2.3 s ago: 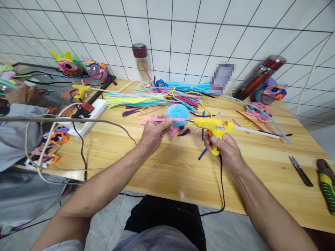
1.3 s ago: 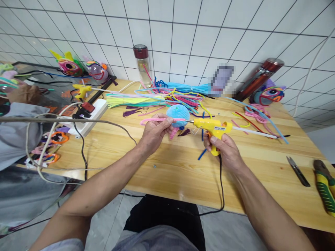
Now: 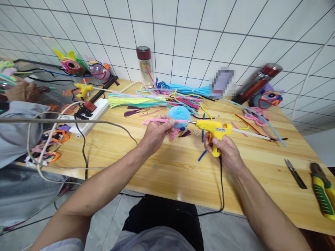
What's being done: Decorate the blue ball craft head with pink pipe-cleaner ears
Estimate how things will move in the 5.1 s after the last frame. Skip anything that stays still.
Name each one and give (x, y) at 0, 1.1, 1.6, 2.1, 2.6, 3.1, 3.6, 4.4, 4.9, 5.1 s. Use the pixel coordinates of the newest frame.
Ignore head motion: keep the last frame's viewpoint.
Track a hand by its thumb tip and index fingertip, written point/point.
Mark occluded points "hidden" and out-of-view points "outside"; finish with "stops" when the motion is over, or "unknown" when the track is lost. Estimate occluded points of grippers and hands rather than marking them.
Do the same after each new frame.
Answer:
yellow hot glue gun: (215, 128) (215, 129) (245, 125) (243, 144) stops
pink pipe-cleaner loop: (163, 121) (163, 122) (158, 117) (146, 109) (145, 114) (158, 125) (166, 127) stops
blue ball craft head: (179, 119) (179, 119) (179, 119) (179, 119) (177, 119) (193, 130) (199, 134) stops
left hand: (178, 120)/(173, 123) (181, 122)/(173, 124) (175, 116)/(167, 117) (160, 102)/(157, 108) (157, 106)/(154, 112) (168, 118)/(167, 125) (178, 128)/(176, 132) (181, 129)/(177, 133) stops
right hand: (210, 138)/(205, 138) (211, 137)/(205, 138) (240, 130)/(236, 133) (235, 143)/(240, 153) (174, 123)/(172, 104) (191, 139)/(195, 117) (196, 143)/(202, 122) stops

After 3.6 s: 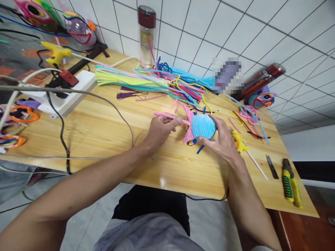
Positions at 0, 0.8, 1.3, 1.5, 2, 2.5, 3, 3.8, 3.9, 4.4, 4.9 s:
left hand: (184, 119)/(180, 123) (186, 121)/(181, 124) (186, 121)/(180, 125) (186, 121)/(181, 125) (185, 121)/(181, 124) (187, 124)/(184, 125) (188, 125)/(185, 127) (185, 125)/(182, 130) stops

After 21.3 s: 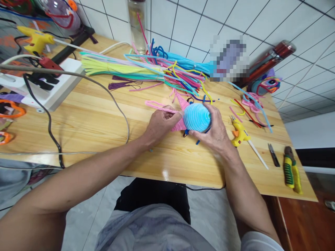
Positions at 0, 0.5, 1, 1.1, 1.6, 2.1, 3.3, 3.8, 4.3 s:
pink pipe-cleaner loop: (162, 107) (165, 103) (192, 73) (203, 68) (230, 53) (232, 59) (217, 84) (217, 86) (220, 88)
blue ball craft head: (195, 119) (198, 118) (203, 116) (205, 116) (207, 117) (208, 121) (194, 124) stops
left hand: (184, 113)/(177, 119) (181, 110)/(180, 115) (180, 110)/(177, 116) (182, 112)/(179, 116) (190, 116)/(184, 109) (192, 118)/(187, 108) (190, 118)/(183, 110) (189, 121)/(181, 113) (190, 123)/(182, 113)
right hand: (187, 133)/(201, 103) (190, 131)/(204, 103) (206, 128)/(207, 104) (211, 127)/(209, 104) (219, 126)/(213, 104) (221, 126)/(208, 109) (204, 124)/(203, 118) (211, 114)/(207, 110) (214, 112)/(217, 106)

